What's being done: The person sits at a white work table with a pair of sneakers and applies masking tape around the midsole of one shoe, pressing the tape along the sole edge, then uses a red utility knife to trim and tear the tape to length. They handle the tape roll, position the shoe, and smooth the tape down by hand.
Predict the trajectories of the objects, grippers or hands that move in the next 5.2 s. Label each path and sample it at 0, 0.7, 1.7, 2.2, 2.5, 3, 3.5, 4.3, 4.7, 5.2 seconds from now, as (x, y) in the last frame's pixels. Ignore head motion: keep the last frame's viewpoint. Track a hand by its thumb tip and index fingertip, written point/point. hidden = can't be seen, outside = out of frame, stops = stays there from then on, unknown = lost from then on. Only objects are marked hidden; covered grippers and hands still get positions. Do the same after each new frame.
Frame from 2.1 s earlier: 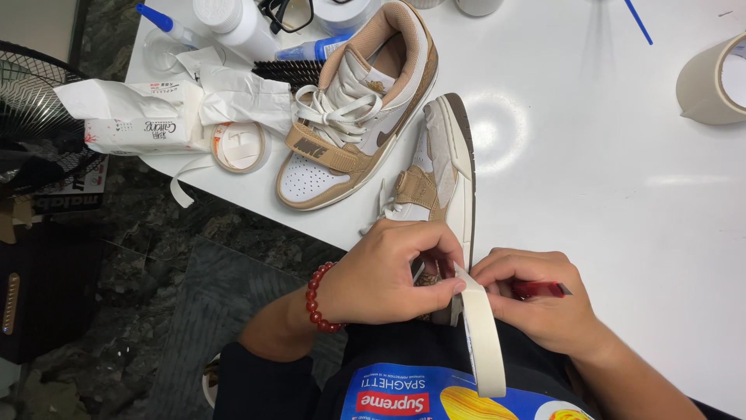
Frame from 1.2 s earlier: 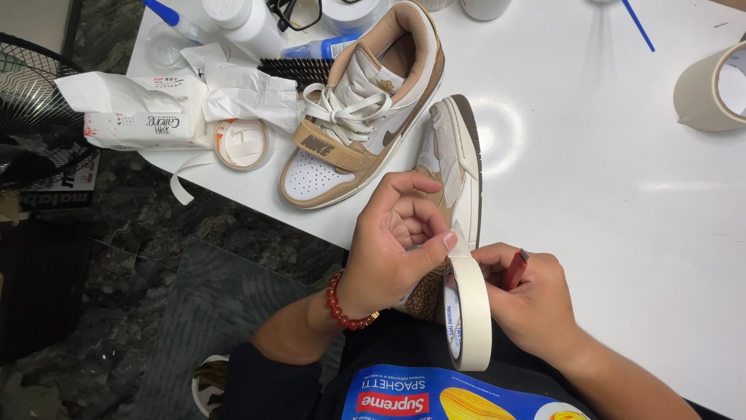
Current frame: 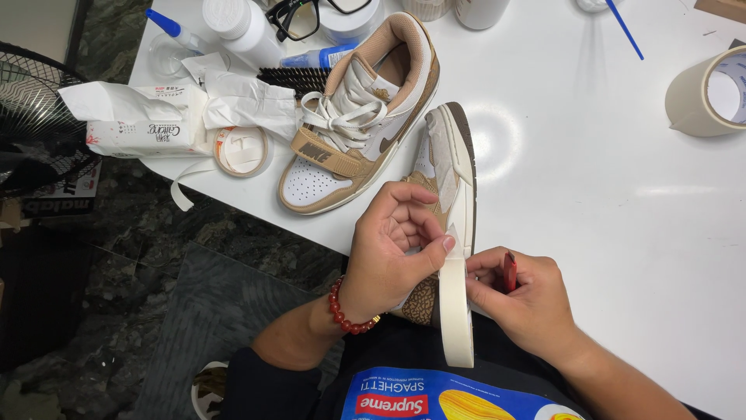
tan and white sneaker: (446, 208) (446, 204) (441, 204) (439, 196) (437, 196) (440, 193) (436, 200) (434, 219) (439, 222) (480, 240)
narrow masking tape roll: (456, 312) (467, 319) (462, 318) (480, 315) (479, 318) (461, 318) (457, 321) (380, 283) (350, 237) (353, 239)
red utility knife: (509, 272) (510, 272) (511, 273) (523, 267) (523, 269) (522, 272) (539, 290) (475, 281) (499, 274) (559, 266)
left hand: (450, 244)/(436, 199) (454, 258)/(442, 200) (445, 241)/(434, 212) (447, 245)/(440, 231) (449, 256)/(447, 221) (457, 259)/(455, 215) (455, 277)/(460, 238) (407, 299)/(394, 270) (396, 253)/(375, 228) (408, 252)/(384, 244)
right hand: (466, 282)/(461, 272) (464, 287)/(461, 274) (465, 288)/(463, 280) (478, 285)/(471, 276) (475, 285)/(471, 277) (473, 290)/(470, 275) (481, 297)/(480, 276) (433, 293)/(486, 279) (471, 271)/(503, 218) (530, 266)/(535, 237)

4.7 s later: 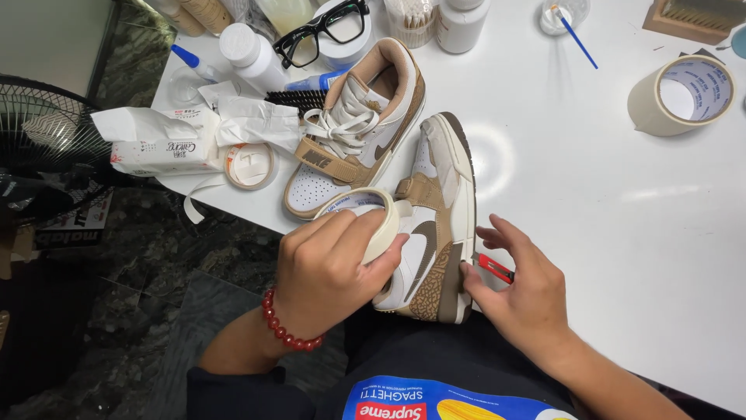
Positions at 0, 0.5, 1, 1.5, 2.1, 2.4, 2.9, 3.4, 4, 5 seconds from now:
tan and white sneaker: (437, 219) (475, 239) (525, 239) (511, 203) (511, 203) (511, 203) (511, 203) (511, 203) (511, 203) (502, 208)
narrow masking tape roll: (359, 225) (361, 227) (436, 232) (438, 210) (439, 205) (439, 205) (450, 217) (451, 217) (446, 222) (429, 206)
red utility knife: (494, 268) (549, 262) (602, 286) (552, 240) (564, 227) (577, 224) (555, 224) (559, 224) (562, 239) (537, 216)
left hand: (399, 240)/(381, 216) (409, 239)/(388, 230) (477, 258)/(456, 256) (475, 242)/(468, 215) (481, 226)/(463, 207) (483, 224)/(465, 207) (485, 241)/(456, 238) (485, 236)/(455, 230) (486, 245)/(458, 242) (472, 225)/(466, 213)
right hand: (468, 267)/(495, 217) (523, 264)/(526, 237) (571, 236)/(575, 223) (503, 236)/(507, 221) (512, 219)/(520, 211) (519, 229)/(522, 206) (514, 226)/(518, 195) (512, 227)/(519, 194) (502, 242)/(512, 210) (502, 214)/(512, 182)

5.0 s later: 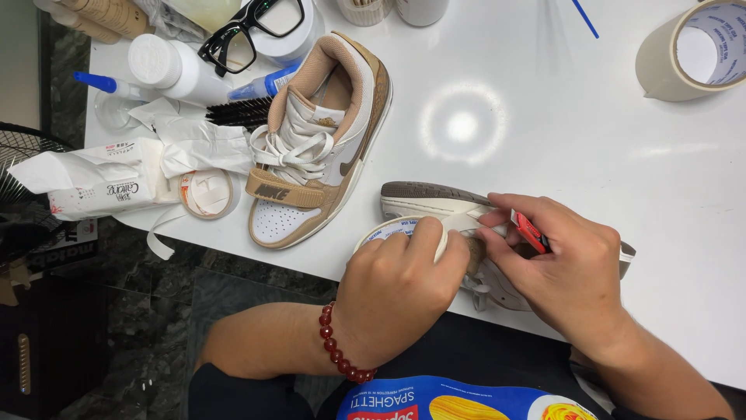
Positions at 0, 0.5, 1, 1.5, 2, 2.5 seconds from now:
tan and white sneaker: (485, 239) (487, 235) (483, 222) (483, 218) (519, 244) (519, 244)
narrow masking tape roll: (400, 240) (406, 239) (405, 240) (406, 241) (440, 262) (504, 281)
red utility knife: (529, 232) (522, 234) (507, 238) (513, 241) (614, 242) (569, 344)
left hand: (452, 257)/(444, 244) (455, 252)/(452, 233) (454, 254)/(454, 234) (451, 247)/(439, 256) (477, 297)/(472, 262) (501, 335)/(488, 287)
right hand: (488, 230)/(496, 193) (484, 227)/(493, 194) (495, 233)/(496, 196) (500, 236)/(503, 197) (529, 263)/(538, 228) (501, 343)/(520, 297)

